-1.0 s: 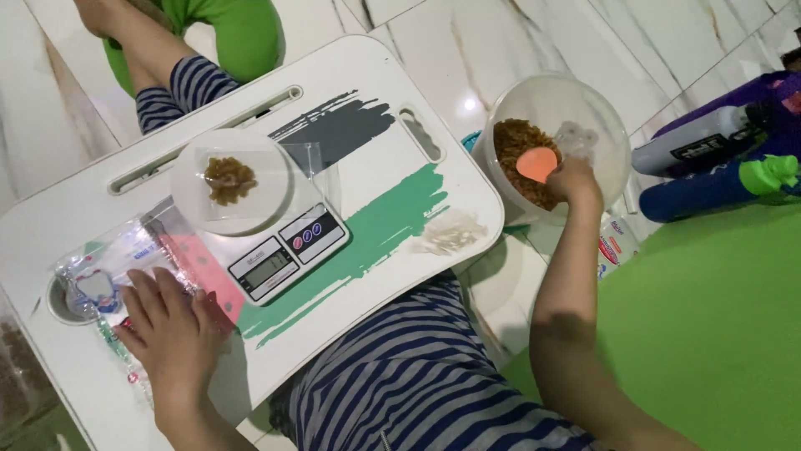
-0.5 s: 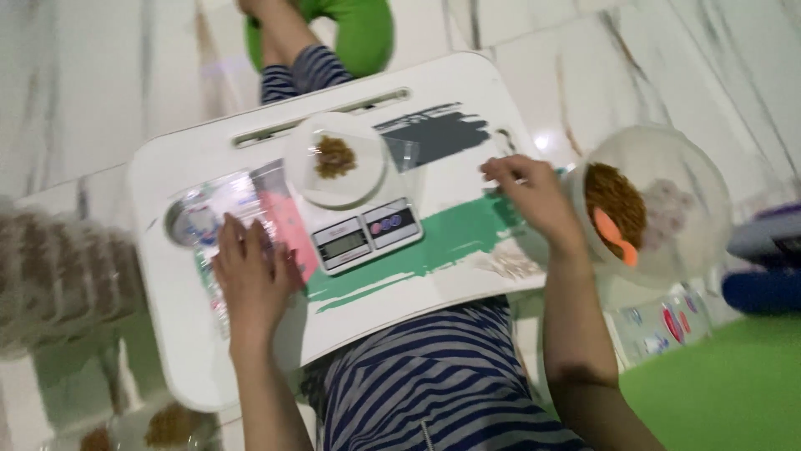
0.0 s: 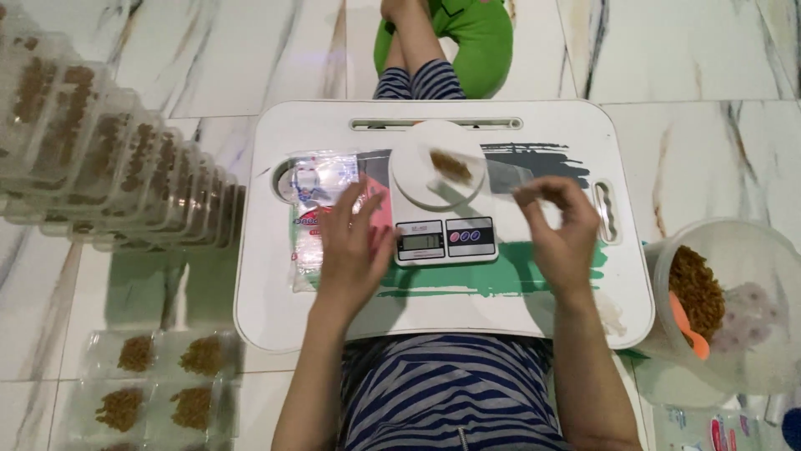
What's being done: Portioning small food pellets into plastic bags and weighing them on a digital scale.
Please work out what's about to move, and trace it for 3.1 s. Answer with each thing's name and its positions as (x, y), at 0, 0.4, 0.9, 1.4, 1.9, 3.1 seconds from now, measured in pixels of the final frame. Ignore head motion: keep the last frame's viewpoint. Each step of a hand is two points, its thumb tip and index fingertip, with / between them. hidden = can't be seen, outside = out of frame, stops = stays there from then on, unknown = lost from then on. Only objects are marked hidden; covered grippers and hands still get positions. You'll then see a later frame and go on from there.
clear plastic bag of brown pellets: (466, 170) (493, 265) (453, 216) (467, 218) (446, 228) (463, 243)
left hand: (400, 233)/(385, 196) (476, 310)/(477, 269) (458, 267)/(444, 234) (459, 256)/(451, 250) (452, 246)/(444, 241) (456, 247)/(453, 254)
right hand: (515, 195)/(526, 189) (528, 232)/(547, 201) (454, 268)/(456, 249) (450, 267)/(456, 260) (452, 269)/(449, 268) (466, 248)/(463, 247)

